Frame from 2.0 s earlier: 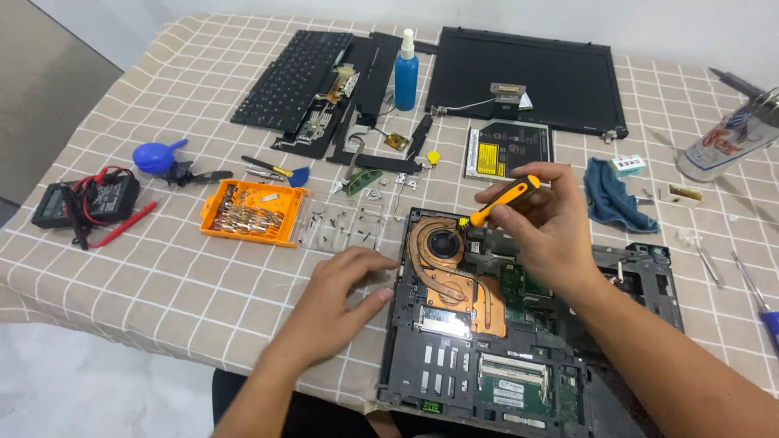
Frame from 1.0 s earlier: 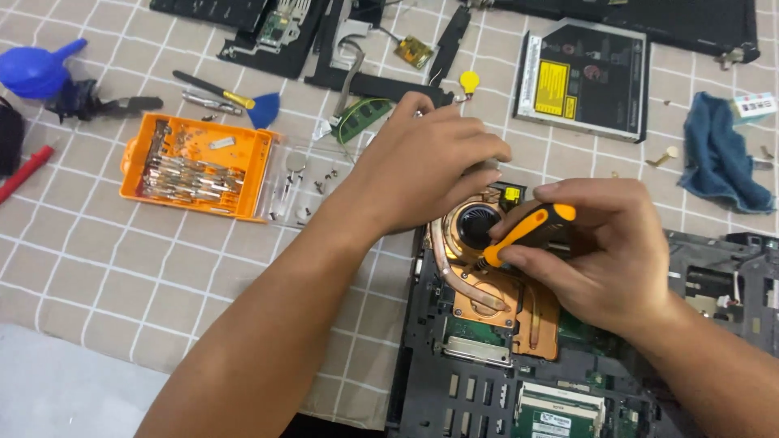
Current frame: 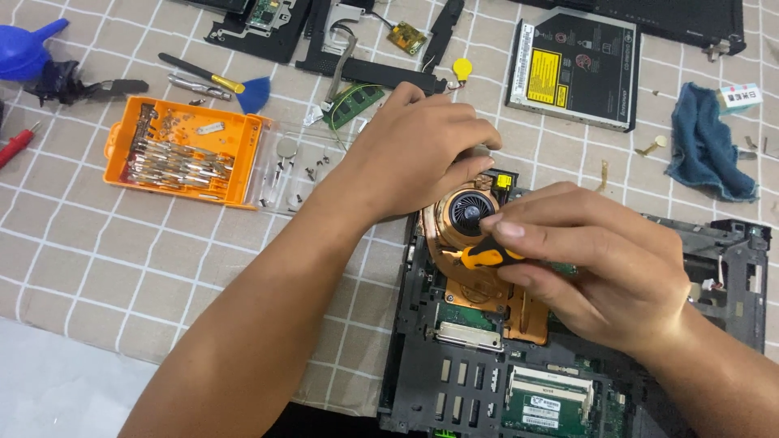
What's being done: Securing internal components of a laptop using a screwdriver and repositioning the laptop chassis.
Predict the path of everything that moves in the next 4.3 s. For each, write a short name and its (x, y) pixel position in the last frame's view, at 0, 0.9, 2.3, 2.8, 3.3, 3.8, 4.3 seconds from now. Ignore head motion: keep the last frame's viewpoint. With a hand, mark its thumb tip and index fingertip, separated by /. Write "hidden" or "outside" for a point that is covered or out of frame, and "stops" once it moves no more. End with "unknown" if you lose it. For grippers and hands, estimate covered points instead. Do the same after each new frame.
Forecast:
orange and black screwdriver: (484, 254) (484, 255) (509, 250) (584, 232) (577, 230) (569, 251) (578, 252)
right hand: (506, 271)/(507, 231) (498, 279)/(502, 236) (518, 285)/(528, 233) (603, 240)/(632, 202) (599, 241)/(641, 207) (587, 267)/(619, 238) (595, 267)/(631, 243)

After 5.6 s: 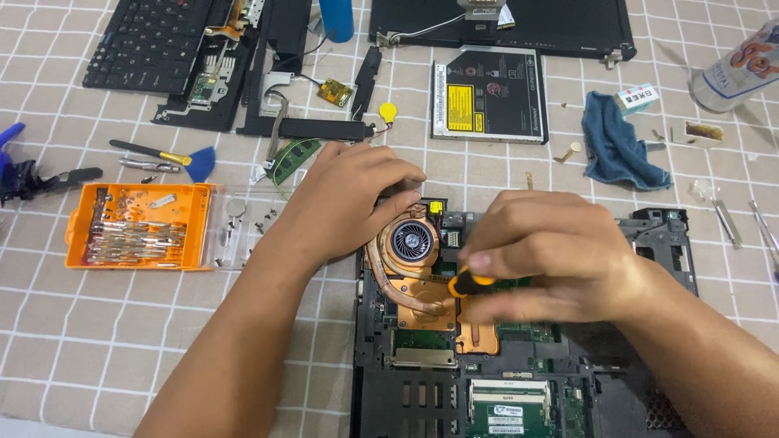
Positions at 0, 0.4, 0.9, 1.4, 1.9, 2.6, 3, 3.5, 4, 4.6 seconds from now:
left hand: (417, 196)/(421, 183) (417, 196)/(420, 185) (417, 196)/(421, 183) (417, 196)/(421, 183) (435, 293)/(457, 202) (430, 291)/(456, 198) (436, 294)/(457, 200) (432, 294)/(456, 201) (429, 293)/(456, 204) (438, 300)/(457, 201)
right hand: (471, 327)/(476, 270) (474, 304)/(488, 277) (467, 301)/(487, 264) (493, 303)/(483, 271) (473, 299)/(469, 286) (477, 329)/(465, 273) (475, 315)/(461, 278) (468, 290)/(459, 278) (476, 294)/(457, 273) (477, 281)/(457, 262)

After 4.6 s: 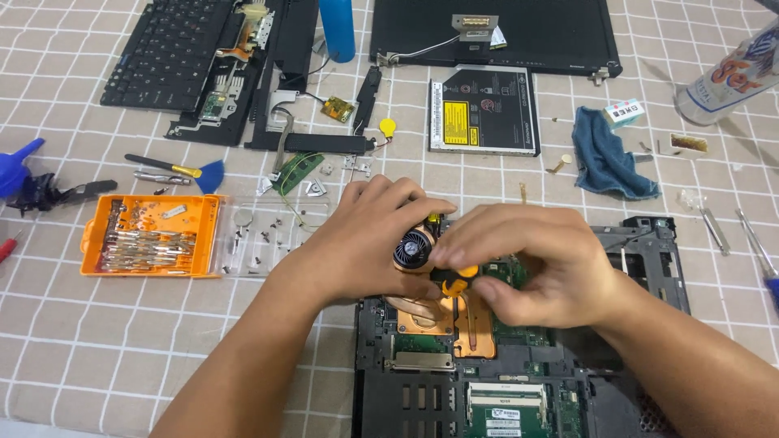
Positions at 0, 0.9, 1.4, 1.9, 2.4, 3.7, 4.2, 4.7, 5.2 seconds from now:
orange and black screwdriver: (455, 281) (460, 290) (457, 290) (454, 291) (451, 288) (453, 287) (456, 279) (478, 246) (478, 251)
right hand: (470, 283)/(452, 265) (477, 301)/(470, 289) (458, 328)/(460, 285) (453, 311)/(460, 286) (457, 310)/(456, 289) (452, 297)/(466, 281) (452, 292)/(450, 258) (474, 255)/(500, 205) (471, 262)/(499, 217)

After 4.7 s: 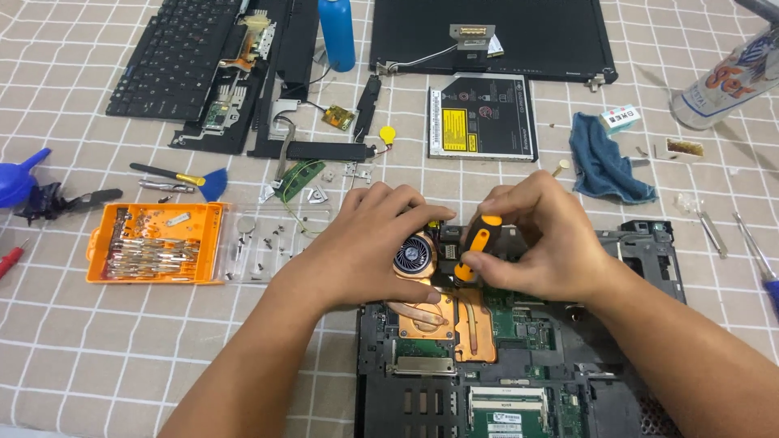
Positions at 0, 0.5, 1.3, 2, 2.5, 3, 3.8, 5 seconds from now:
orange and black screwdriver: (476, 251) (476, 256) (468, 280) (471, 276) (471, 279) (471, 279) (467, 293) (496, 337)
right hand: (472, 260)/(497, 210) (469, 266)/(495, 223) (457, 296)/(476, 258) (458, 294)/(483, 252) (459, 296)/(480, 257) (458, 297)/(482, 256) (462, 316)/(481, 285) (509, 350)/(540, 328)

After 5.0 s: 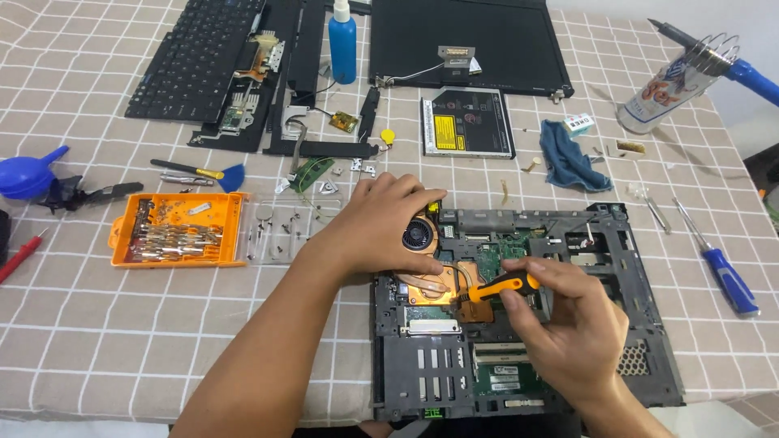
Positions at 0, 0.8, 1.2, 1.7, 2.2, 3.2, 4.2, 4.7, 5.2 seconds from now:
orange and black screwdriver: (497, 288) (499, 289) (497, 289) (497, 289) (477, 288) (476, 286) (475, 278) (478, 278) (481, 279)
right hand: (508, 299)/(532, 276) (510, 298)/(534, 277) (506, 300)/(531, 277) (507, 301)/(530, 277) (480, 308)/(495, 271) (469, 303)/(487, 269) (478, 289)/(489, 257) (485, 286)/(497, 258) (496, 290)/(500, 261)

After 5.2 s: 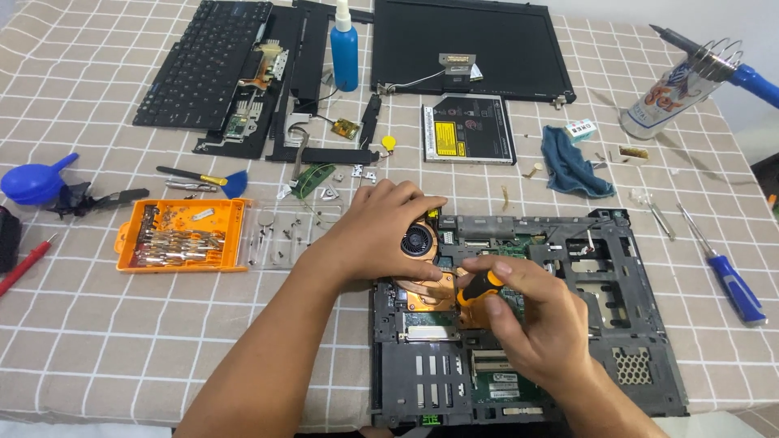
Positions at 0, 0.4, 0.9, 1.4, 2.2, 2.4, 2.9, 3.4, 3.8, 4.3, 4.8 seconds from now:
orange and black screwdriver: (478, 286) (478, 277) (471, 287) (478, 277) (445, 279) (436, 273) (435, 278) (422, 289) stops
right hand: (493, 297)/(497, 268) (482, 295)/(499, 253) (470, 305)/(487, 265) (473, 297)/(497, 256) (452, 290)/(445, 250) (449, 286)/(455, 243) (449, 291)/(449, 252) (433, 297)/(425, 274) (434, 302)/(427, 270) (430, 304)/(438, 281) (429, 298)/(430, 277)

